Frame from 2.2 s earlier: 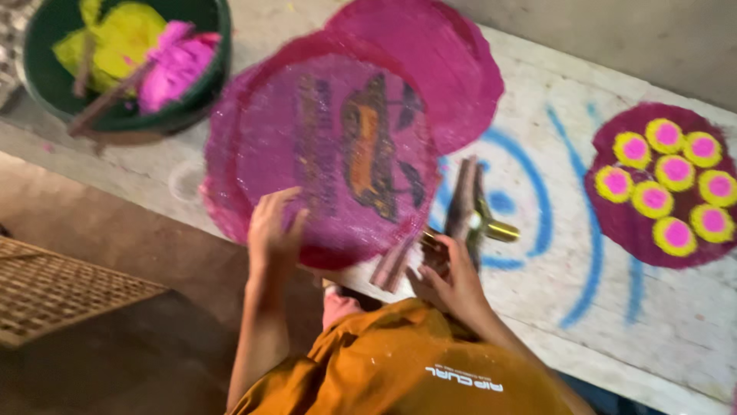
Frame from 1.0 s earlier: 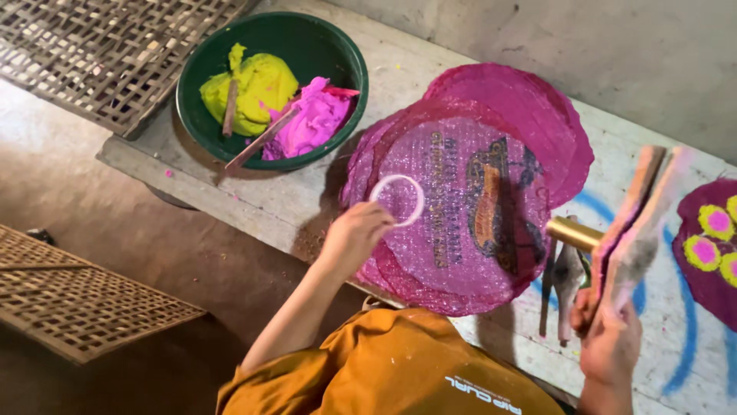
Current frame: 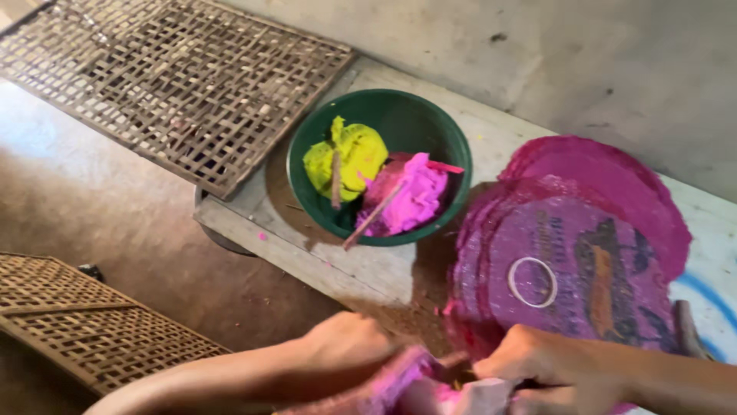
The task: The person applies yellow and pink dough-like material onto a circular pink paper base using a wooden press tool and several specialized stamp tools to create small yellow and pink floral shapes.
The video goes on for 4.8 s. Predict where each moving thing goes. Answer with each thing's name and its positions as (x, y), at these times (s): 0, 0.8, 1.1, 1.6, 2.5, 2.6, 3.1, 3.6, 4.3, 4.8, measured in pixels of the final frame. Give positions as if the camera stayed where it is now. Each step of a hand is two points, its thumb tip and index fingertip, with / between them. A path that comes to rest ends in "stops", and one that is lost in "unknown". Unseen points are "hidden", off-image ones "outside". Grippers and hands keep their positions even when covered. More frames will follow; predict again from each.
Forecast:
wooden dough press with brass nozzle and pink stains: (432, 386) (293, 161) (304, 166) (300, 166) (342, 177) (334, 181) (315, 140) (318, 139) (326, 176) (304, 140)
long wooden spatula with pink dough: (374, 214) (355, 215) hidden hidden (409, 161) (403, 175) (363, 186) (384, 184) (391, 161) (353, 139)
left hand: (400, 373)/(402, 357) (307, 185)/(305, 180) (320, 180)/(313, 169) (320, 170)/(309, 162) (362, 190)/(359, 182) (348, 198)/(345, 172) (334, 148)/(323, 122) (332, 144)/(324, 120) (334, 190)/(336, 169) (305, 132)/(311, 119)
right hand: (515, 410)/(520, 396) (356, 194)/(366, 198) (435, 169)/(429, 162) (372, 212)/(365, 209) (362, 177)/(363, 168) (360, 189)/(354, 175) (374, 208)/(372, 181) (400, 202)/(400, 189) (379, 178)/(372, 167) (358, 155)/(367, 166)

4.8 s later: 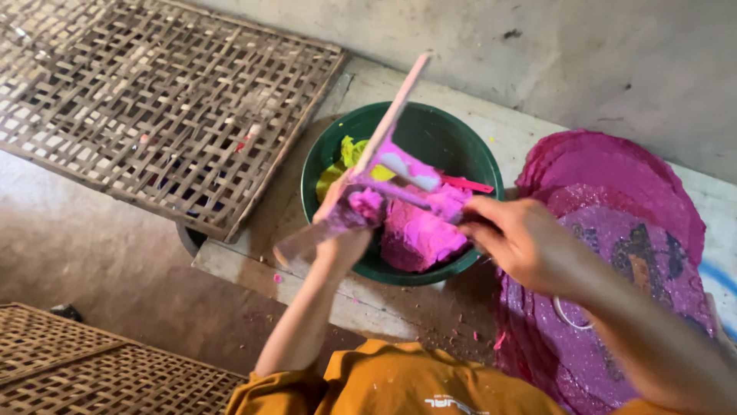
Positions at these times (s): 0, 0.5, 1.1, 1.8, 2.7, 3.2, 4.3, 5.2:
wooden dough press with brass nozzle and pink stains: (363, 194) (362, 179) (379, 177) (434, 206) (667, 393) outside (624, 286) outside
long wooden spatula with pink dough: (449, 207) (442, 213) (429, 223) (462, 268) stops
left hand: (366, 187)/(367, 168) (386, 190)/(363, 155) (391, 191)/(379, 155) (428, 248)/(434, 225) outside/(663, 406) (654, 277)/(705, 259) (560, 209)/(570, 215) (586, 350)/(602, 280)
right hand: (459, 228)/(463, 234) (458, 241)/(450, 223) (439, 240)/(434, 219) (490, 257)/(490, 210) outside outside (672, 319)/(664, 355) outside/(728, 402)

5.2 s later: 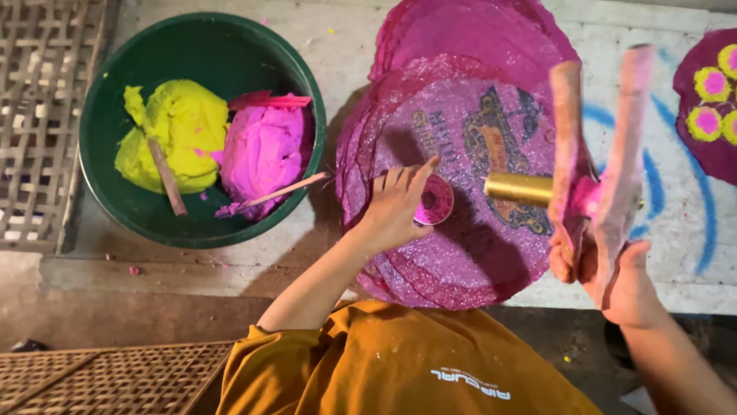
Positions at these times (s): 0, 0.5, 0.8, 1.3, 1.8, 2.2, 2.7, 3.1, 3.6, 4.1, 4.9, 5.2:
wooden dough press with brass nozzle and pink stains: (587, 190) (592, 187) (483, 156) (441, 126) (437, 111) (514, 131) (609, 201) (661, 207) (650, 232) (619, 206) outside (277, 366)
white plastic ring mold: (428, 199) (428, 138) (427, 148) (427, 148) (427, 148) (427, 148) (428, 153) (487, 110) (400, 153) stops
round pink printed mat: (463, 184) (463, 184) (463, 184) (463, 184) (463, 184) (463, 184) (463, 184) (463, 184) (462, 179) (444, 187) (475, 190) (475, 190)
left hand: (432, 235)/(432, 159) (444, 163)/(428, 91) (387, 48)/(446, 50) (351, 52)/(375, 70) (353, 34)/(373, 57) (419, 85)/(435, 78) (445, 177)/(422, 117) (499, 137)/(475, 68) (390, 116)/(377, 100) (357, 205)/(339, 188) (304, 406)/(323, 379) (217, 341)/(233, 331)
right hand: (656, 250)/(563, 247) (649, 248)/(557, 235) (527, 166)/(505, 208) (483, 138)/(502, 181) (471, 132)/(474, 142) (563, 159)/(542, 193) (628, 260)/(567, 247) (665, 265)/(577, 250) (636, 275)/(610, 316) (661, 252)/(599, 273) outside outside

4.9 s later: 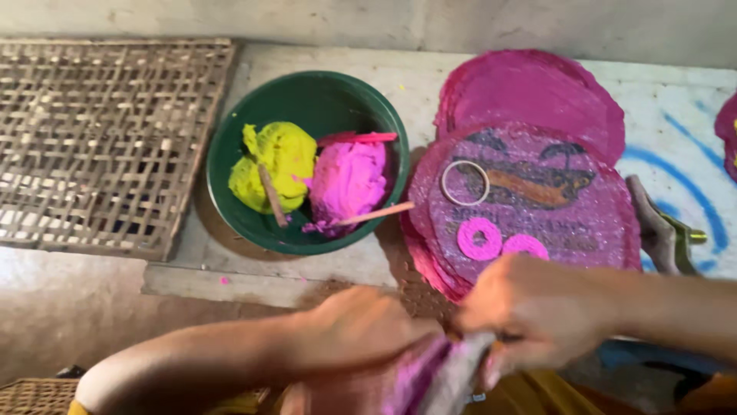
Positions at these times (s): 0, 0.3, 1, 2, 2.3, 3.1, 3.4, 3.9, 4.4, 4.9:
wooden dough press with brass nozzle and pink stains: (432, 371) (387, 325) (406, 244) (278, 204) (236, 204) (215, 195) (214, 198) (212, 192) (260, 210) (245, 208)
long wooden spatula with pink dough: (366, 216) (366, 216) (366, 216) (366, 216) (366, 216) (308, 204) (320, 206) (335, 218) (325, 193) (313, 201)
left hand: (411, 364)/(422, 345) (321, 318)/(331, 312) (385, 284)/(400, 268) (292, 241)/(290, 223) (257, 234)/(250, 218) (246, 206)/(243, 202) (241, 207)/(239, 203) (239, 199)/(241, 202) (280, 225)/(259, 174) (269, 231)/(246, 190)
right hand: (483, 396)/(486, 344) (494, 380)/(501, 357) (476, 254)/(467, 253) (414, 247)/(405, 252) (377, 253)/(365, 225) (322, 197)/(308, 197) (327, 210)/(333, 210) (354, 220)/(335, 225) (341, 188)/(335, 190) (334, 217)/(316, 201)

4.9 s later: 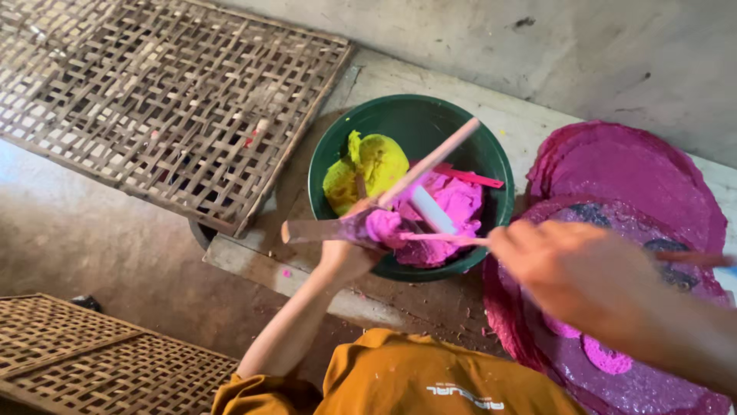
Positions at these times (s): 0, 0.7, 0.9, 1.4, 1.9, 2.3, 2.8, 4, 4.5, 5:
wooden dough press with brass nozzle and pink stains: (380, 217) (391, 210) (387, 213) (353, 162) (361, 131) (539, 261) (654, 340) (711, 329) (707, 339) (664, 331)
white plastic ring mold: (563, 244) (563, 244) (563, 244) (563, 244) (563, 244) (563, 244) (563, 244) (523, 314) (579, 281) (574, 294)
long wooden spatula with pink dough: (495, 242) (494, 235) (491, 239) (411, 247) (434, 249) (443, 249) (453, 249) stops
left hand: (397, 246)/(386, 199) (405, 236)/(404, 195) (399, 223)/(392, 186) (371, 173)/(356, 143) (367, 146)/(361, 121) (475, 295)/(495, 286) (605, 346)/(612, 320) (526, 296)/(519, 271) (555, 273)/(554, 246) (621, 229)/(648, 245)
right hand: (519, 266)/(497, 242) (460, 244)/(459, 233) (452, 249)/(445, 233) (437, 266)/(418, 230) (453, 267)/(444, 238) (600, 243)/(640, 184) (721, 396)/outside (733, 414)/(684, 354) outside/(685, 382) outside/(653, 365)

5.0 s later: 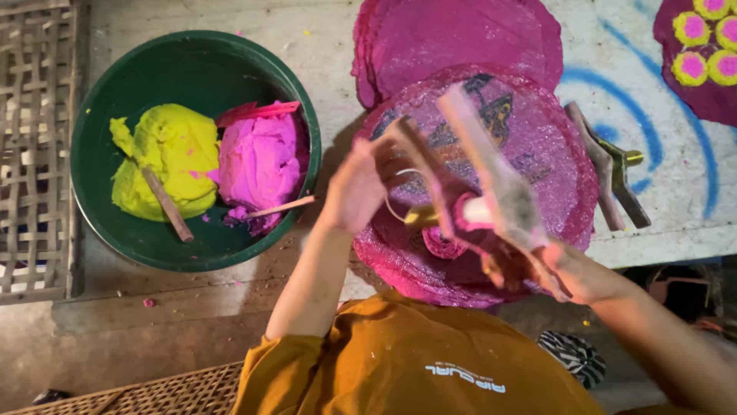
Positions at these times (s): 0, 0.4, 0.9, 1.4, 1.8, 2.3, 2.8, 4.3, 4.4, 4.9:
wooden dough press with brass nozzle and pink stains: (478, 207) (453, 192) (420, 180) (409, 166) (457, 185) (594, 165) (609, 158) (415, 110) (416, 116) (433, 95)
white plastic ring mold: (410, 196) (410, 196) (410, 196) (410, 196) (410, 196) (410, 201) (416, 140) (412, 148) stops
left hand: (361, 138)/(416, 133) (347, 139)/(366, 115) (316, 131)/(330, 119) (302, 102)/(323, 99) (361, 131)/(393, 110) (413, 231)/(401, 162) (422, 167)/(408, 100) (309, 43)/(338, 56) (313, 50)/(339, 62) (334, 39)/(376, 36)
right hand: (555, 248)/(486, 241) (524, 202)/(503, 243) (471, 184)/(473, 237) (456, 182)/(472, 218) (519, 196)/(536, 242) (664, 220)/(565, 213) (676, 221)/(572, 206) (454, 124)/(462, 151) (457, 128)/(468, 161) (481, 114)/(481, 139)

